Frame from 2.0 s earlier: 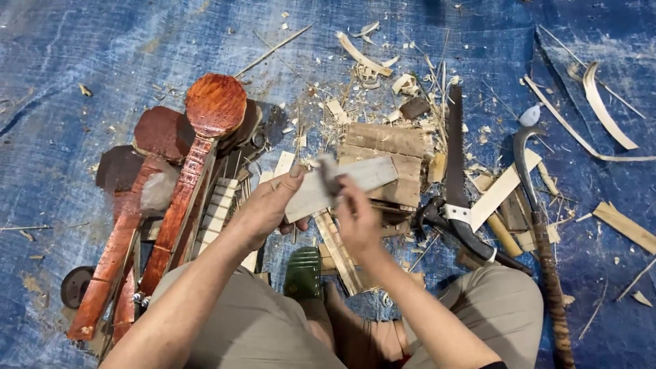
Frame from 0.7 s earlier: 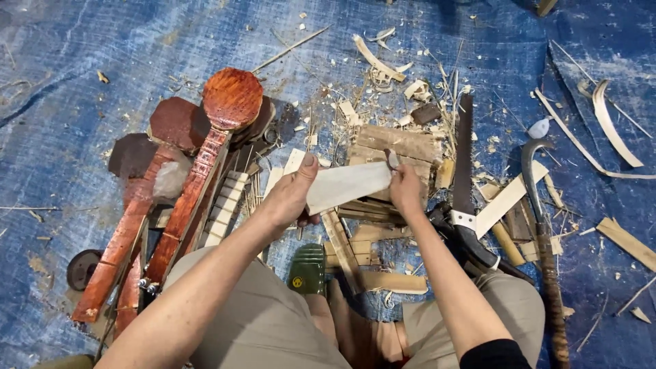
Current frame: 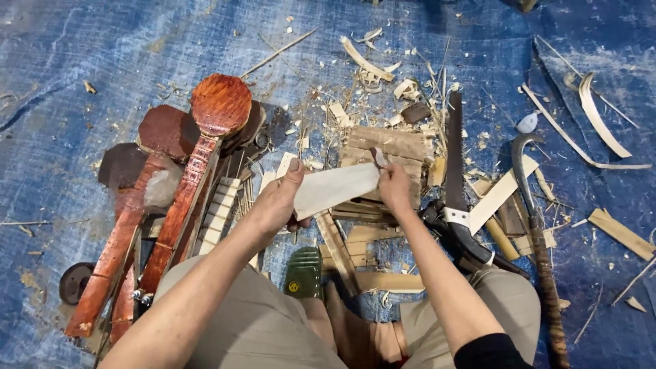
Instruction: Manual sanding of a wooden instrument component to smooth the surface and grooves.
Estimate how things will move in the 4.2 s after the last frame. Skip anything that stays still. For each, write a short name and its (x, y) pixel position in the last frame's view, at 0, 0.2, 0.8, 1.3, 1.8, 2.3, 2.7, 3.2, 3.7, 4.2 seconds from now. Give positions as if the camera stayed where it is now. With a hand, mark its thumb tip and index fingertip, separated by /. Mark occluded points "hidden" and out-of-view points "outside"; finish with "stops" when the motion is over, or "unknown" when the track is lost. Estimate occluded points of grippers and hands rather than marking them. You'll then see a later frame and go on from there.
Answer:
pale flat wooden board: (336, 189) (341, 186) (331, 194) (340, 192) (370, 180) (427, 171) (367, 121) (384, 149) (357, 158) (344, 124)
piece of maroon sandpaper: (379, 159) (316, 166) (369, 166) (382, 169) (384, 192) (387, 226) (424, 205) (444, 164) (451, 132) (444, 75)
left hand: (293, 159)/(312, 183) (289, 158)/(309, 183) (291, 166)/(309, 189) (298, 162)/(314, 187) (324, 186)/(333, 171) (354, 212)/(352, 192) (399, 179)/(388, 173) (423, 154)/(420, 154) (403, 142)/(402, 128) (375, 96)/(393, 93)
right hand: (383, 172)/(383, 169) (337, 189)/(330, 183) (372, 182)/(371, 179) (387, 181)/(387, 179) (403, 197)/(398, 197) (405, 215)/(406, 204) (453, 205)/(456, 193) (433, 184)/(438, 179) (443, 149)/(451, 147) (429, 98)/(442, 98)

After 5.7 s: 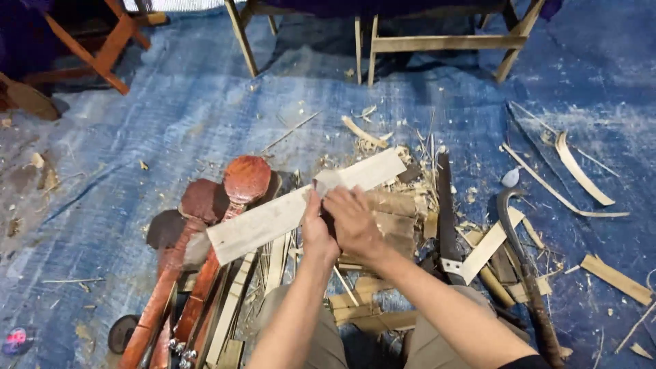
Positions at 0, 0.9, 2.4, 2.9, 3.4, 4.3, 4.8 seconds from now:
pale flat wooden board: (303, 205) (324, 207) (310, 218) (302, 214) (306, 212) (308, 218) (310, 224)
piece of maroon sandpaper: (328, 184) (351, 169) (367, 178) (344, 193) (350, 190) (361, 174) (391, 167)
left hand: (305, 187)/(335, 183) (327, 187)/(351, 187) (321, 203)/(339, 200) (305, 200)/(328, 198) (298, 198)/(327, 199) (317, 203)/(337, 196) (326, 208)/(345, 203)
right hand: (339, 205)/(325, 194) (357, 192)/(344, 181) (369, 204)/(357, 193) (357, 215)/(342, 201) (361, 213)/(343, 200) (367, 202)/(349, 190) (388, 187)/(374, 176)

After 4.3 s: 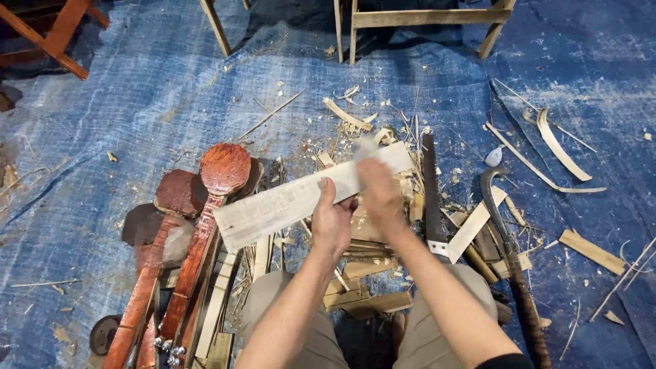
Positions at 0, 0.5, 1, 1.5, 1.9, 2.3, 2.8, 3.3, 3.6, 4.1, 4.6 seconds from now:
pale flat wooden board: (313, 195) (315, 200) (317, 199) (311, 198) (307, 192) (301, 194) (301, 191) (296, 191) (299, 193) (308, 198) (318, 200)
piece of maroon sandpaper: (365, 151) (394, 144) (399, 145) (396, 144) (415, 145) (342, 170) (344, 168) (361, 154) (401, 135) (365, 156) (347, 165)
left hand: (322, 179)/(341, 174) (331, 183)/(349, 180) (334, 183)/(340, 181) (325, 183)/(342, 179) (311, 178)/(330, 171) (308, 173)/(331, 167) (301, 175)/(327, 170) (300, 174)/(318, 169) (307, 177)/(322, 170) (323, 175)/(332, 172) (335, 179)/(341, 175)
right hand: (371, 178)/(354, 166) (392, 164)/(378, 153) (399, 168)/(387, 151) (389, 171)/(379, 154) (419, 166)/(414, 146) (353, 195)/(337, 182) (352, 193)/(337, 179) (368, 181)/(354, 168) (402, 178)/(387, 156) (373, 185)/(358, 172) (360, 185)/(346, 175)

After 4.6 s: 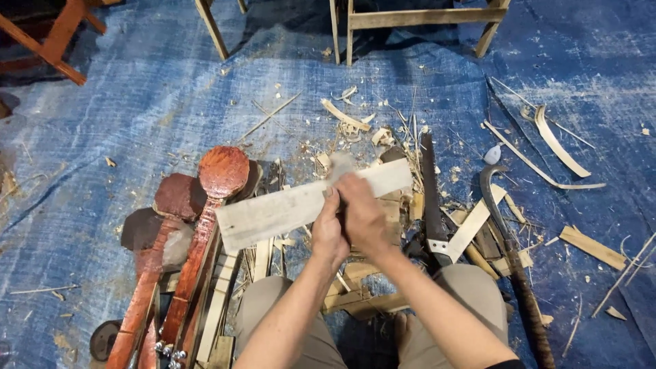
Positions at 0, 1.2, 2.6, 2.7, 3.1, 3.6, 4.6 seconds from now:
pale flat wooden board: (314, 204) (305, 203) (301, 194) (296, 202) (289, 201) (289, 195) (300, 199)
piece of maroon sandpaper: (341, 168) (371, 147) (337, 157) (384, 135) (323, 175) (358, 150) (403, 142)
left hand: (329, 182)/(337, 179) (317, 182)/(326, 178) (307, 180)/(321, 167) (306, 181)/(317, 169) (295, 177)/(314, 166) (294, 177)/(306, 165) (309, 184)/(315, 170)
right hand: (355, 188)/(341, 178) (377, 171)/(363, 162) (350, 176)/(331, 163) (390, 159)/(376, 146) (337, 198)/(321, 181) (368, 177)/(351, 163) (412, 167)/(401, 146)

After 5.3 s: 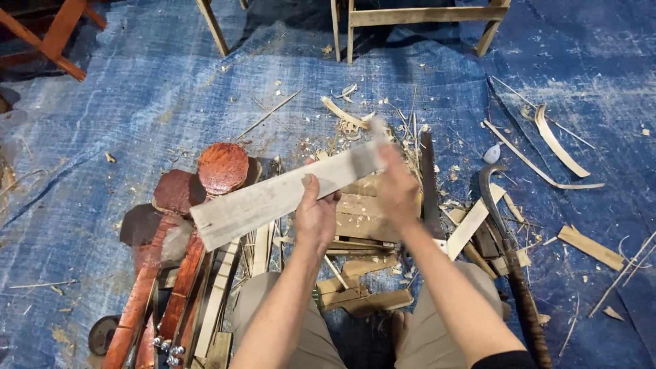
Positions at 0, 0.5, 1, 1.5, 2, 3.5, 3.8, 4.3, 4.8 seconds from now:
pale flat wooden board: (292, 193) (294, 193) (288, 199) (278, 200) (284, 202) (299, 193) (303, 192) (345, 204) (341, 211)
piece of maroon sandpaper: (377, 133) (394, 129) (391, 130) (372, 137) (378, 139) (326, 166) (400, 149) (398, 163) (404, 168)
left hand: (306, 174)/(311, 160) (304, 178)/(313, 164) (307, 182)/(312, 165) (304, 179)/(315, 164) (309, 181)/(321, 170) (307, 181)/(324, 173) (323, 184)/(319, 174) (337, 183)/(329, 179) (345, 190)/(340, 187)
right hand: (384, 166)/(372, 151) (396, 165)/(385, 145) (393, 160)/(384, 142) (380, 164)/(367, 145) (380, 160)/(370, 145) (345, 189)/(329, 180) (414, 163)/(410, 143) (416, 174)/(412, 154) (413, 172)/(415, 156)

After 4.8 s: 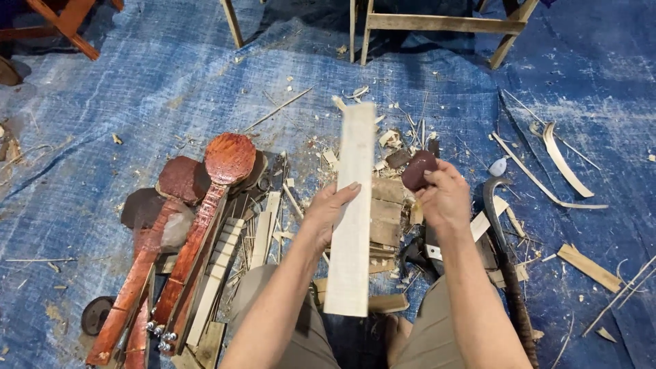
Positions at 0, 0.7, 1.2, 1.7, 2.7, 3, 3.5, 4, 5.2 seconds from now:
pale flat wooden board: (353, 208) (365, 220) (363, 228) (360, 234) (363, 231) (357, 214) (349, 217) (361, 199) (333, 146)
piece of maroon sandpaper: (418, 171) (376, 157) (393, 146) (415, 138) (430, 128) (361, 171) (378, 160) (447, 145) (344, 249)
left hand: (358, 188)/(352, 185) (361, 223)/(371, 200) (362, 230)/(378, 205) (365, 232)/(381, 210) (361, 230)/(378, 207) (356, 210)/(367, 194) (350, 208)/(361, 193) (358, 202)/(364, 183) (346, 179)/(324, 156)
right hand: (427, 175)/(429, 160) (399, 174)/(382, 174) (411, 170)/(394, 167) (423, 163)/(407, 157) (440, 153)/(427, 145) (393, 186)/(375, 184) (397, 183)/(382, 183) (446, 165)/(453, 150) (338, 234)/(345, 205)

